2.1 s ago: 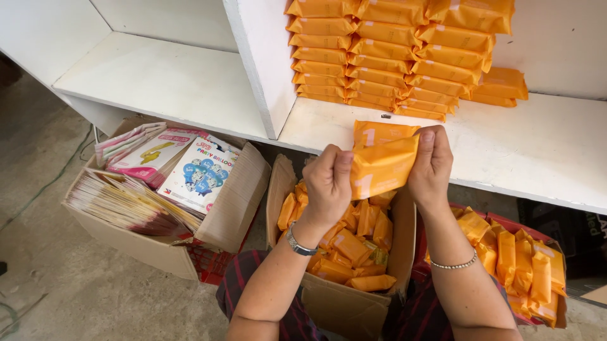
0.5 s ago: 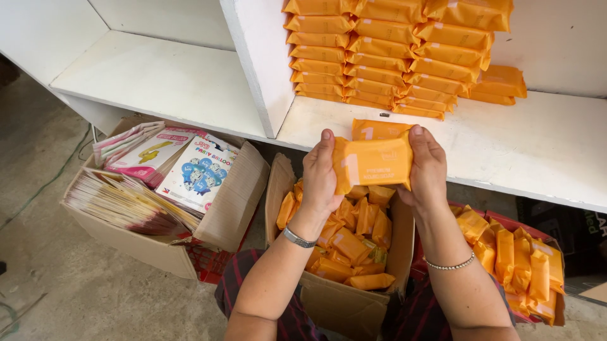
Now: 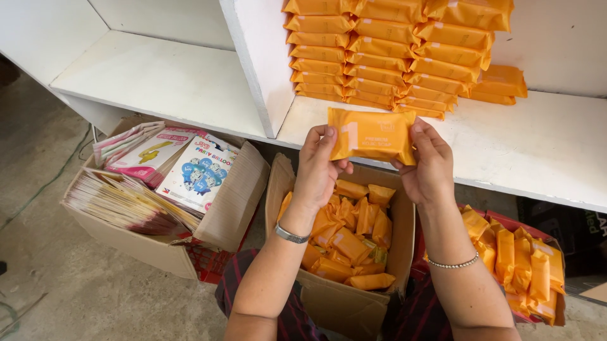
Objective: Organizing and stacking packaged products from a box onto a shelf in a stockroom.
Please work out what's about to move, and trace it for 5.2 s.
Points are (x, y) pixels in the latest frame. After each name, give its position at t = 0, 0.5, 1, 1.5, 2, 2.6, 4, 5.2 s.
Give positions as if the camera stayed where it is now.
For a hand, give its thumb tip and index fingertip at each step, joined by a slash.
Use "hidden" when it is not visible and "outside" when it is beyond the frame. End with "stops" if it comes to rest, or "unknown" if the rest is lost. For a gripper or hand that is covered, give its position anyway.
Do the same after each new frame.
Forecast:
orange wipes packet: (372, 135) (384, 137) (373, 153) (373, 153) (380, 157) (383, 157) (393, 136) (387, 143)
left hand: (327, 129)/(337, 132) (343, 136)/(347, 133) (332, 135)/(332, 154) (324, 128)/(332, 149) (333, 130)/(333, 150) (341, 137)/(338, 155) (360, 118)/(355, 128) (358, 121)/(353, 134)
right hand: (420, 125)/(407, 122) (433, 125)/(422, 119) (422, 130)/(414, 121) (421, 125)/(412, 127) (434, 132)/(435, 137) (435, 127)/(431, 132) (433, 120)/(435, 120) (423, 131)/(424, 134)

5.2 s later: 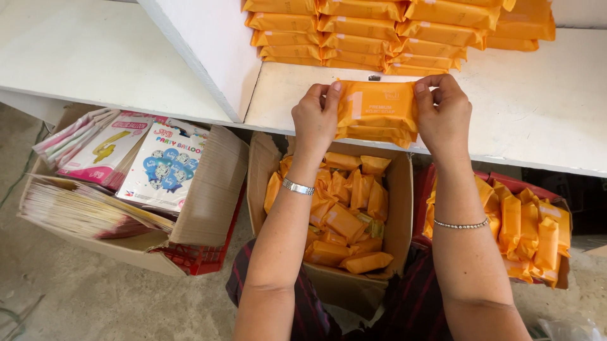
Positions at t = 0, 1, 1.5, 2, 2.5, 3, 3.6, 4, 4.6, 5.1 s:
orange wipes packet: (377, 104) (386, 90) stops
orange wipes packet: (344, 223) (344, 223) (344, 223) (349, 202) (346, 200) (356, 186) hidden hidden hidden hidden
left hand: (339, 82)/(335, 97) (325, 160)/(315, 170) (342, 194)/(339, 196) (340, 202)/(336, 195) (339, 185)/(332, 190) (339, 156)/(339, 165) (332, 153)/(330, 144) (344, 155)/(332, 154) (328, 148)/(321, 169) (345, 158)/(350, 180)
right hand: (420, 85)/(422, 89) (433, 128)/(448, 128) (364, 192)/(370, 199) (355, 202)/(359, 199) (357, 196)/(361, 199) (382, 177)/(379, 167) (459, 153)/(460, 145) (497, 141)/(486, 145) (504, 157)/(513, 160) (508, 158)/(504, 163)

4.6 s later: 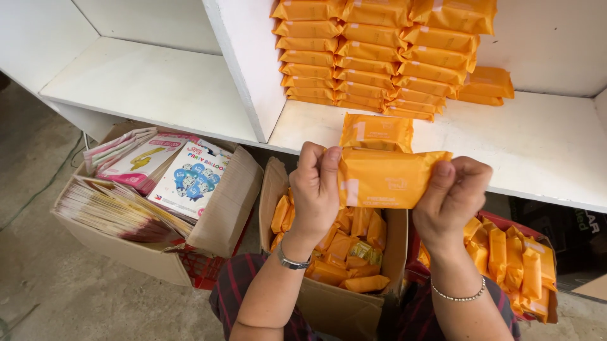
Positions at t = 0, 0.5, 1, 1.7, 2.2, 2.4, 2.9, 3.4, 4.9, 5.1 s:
orange wipes packet: (389, 179) (393, 189) (396, 187) (397, 183) (390, 187) (389, 184) (394, 186) (375, 190) (390, 230) (383, 224)
left hand: (335, 150)/(328, 166) (345, 158)/(348, 177) (343, 159)/(349, 180) (359, 172)/(350, 181) (326, 153)/(338, 169) (343, 163)/(339, 177) (355, 178)/(344, 182) (335, 156)/(335, 170) (375, 186)/(384, 175) (378, 188)/(382, 167)
right hand: (447, 165)/(455, 170) (449, 164)/(448, 169) (463, 160)/(453, 169) (462, 150)/(449, 163) (463, 179)/(462, 178) (452, 156)/(440, 165) (450, 152)/(439, 160) (419, 153)/(411, 160) (403, 182)/(403, 173) (391, 184)/(389, 174)

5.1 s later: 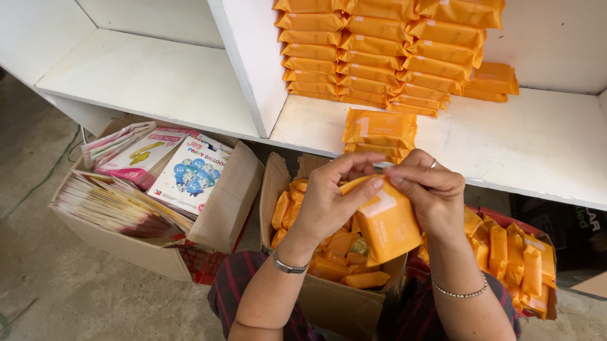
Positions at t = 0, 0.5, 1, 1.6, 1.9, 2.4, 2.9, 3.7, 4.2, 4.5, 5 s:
orange wipes packet: (385, 219) (383, 223) (379, 215) (378, 206) (375, 203) (377, 206) (380, 203) (375, 201) (377, 200) (377, 207) (377, 218)
left hand: (380, 183)/(384, 161) (362, 178)/(366, 170) (364, 176)/(373, 171) (378, 181)/(373, 169) (372, 179)/(365, 166) (372, 178)/(366, 175) (375, 181)/(368, 172) (377, 179)/(368, 173) (375, 179)/(368, 174) (376, 177)/(366, 174) (367, 176)/(366, 174)
right hand: (393, 178)/(391, 168) (396, 172)/(393, 169) (391, 177)/(388, 168) (386, 179)/(384, 172) (384, 175)/(383, 171) (394, 178)/(382, 177) (386, 179)/(386, 176) (385, 174)/(386, 173) (395, 172)/(396, 169) (393, 172)/(393, 168) (392, 176)/(391, 166)

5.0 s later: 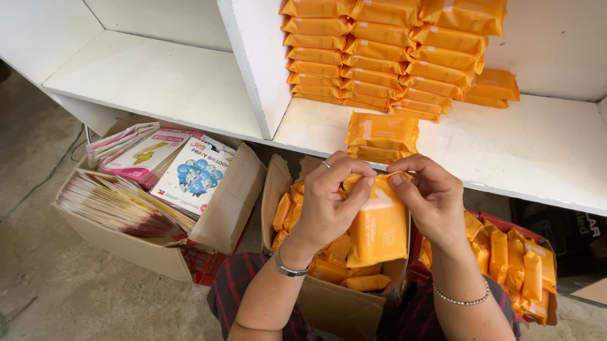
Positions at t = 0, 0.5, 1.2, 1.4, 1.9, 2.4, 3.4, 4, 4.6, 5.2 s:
orange wipes packet: (379, 220) (376, 215) (371, 207) (372, 208) (385, 216) (381, 216) (391, 231) (381, 225) (388, 226) (383, 228)
left hand: (370, 178)/(370, 175) (370, 180)/(374, 177) (374, 186)/(371, 171) (378, 189)/(375, 174) (383, 206)/(380, 189) (384, 214)/(378, 193) (377, 201)/(380, 194) (377, 190)/(378, 181) (384, 198)/(388, 190) (379, 212)/(374, 189)
right hand: (395, 178)/(394, 169) (388, 185)/(383, 181) (395, 191)/(399, 177) (391, 195)/(394, 178) (397, 197)/(399, 188) (400, 208)/(400, 192) (403, 192)/(401, 188) (415, 192)/(414, 177) (410, 190)/(406, 186) (399, 193)/(395, 189)

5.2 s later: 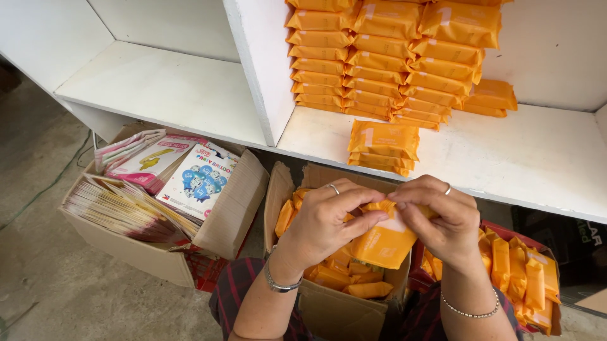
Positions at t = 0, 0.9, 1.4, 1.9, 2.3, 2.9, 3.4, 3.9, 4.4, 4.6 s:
orange wipes packet: (387, 234) (390, 222) (386, 221) (383, 218) (385, 219) (376, 224) (379, 220) (390, 220) (386, 233) (387, 224)
left hand: (383, 218)/(378, 196) (389, 208)/(388, 186) (381, 200)/(382, 189) (377, 193)/(378, 184) (383, 198)/(381, 186) (377, 195)/(378, 191) (381, 193)/(374, 187) (378, 187)/(380, 180) (373, 194)/(375, 193) (377, 201)/(374, 187)
right hand: (402, 201)/(398, 196) (401, 193)/(401, 190) (391, 200)/(394, 193) (392, 198)/(394, 188) (393, 194)/(396, 189) (388, 194)/(393, 190) (390, 193)/(392, 189) (400, 192)/(398, 183) (408, 193)/(402, 188) (406, 195)/(400, 193)

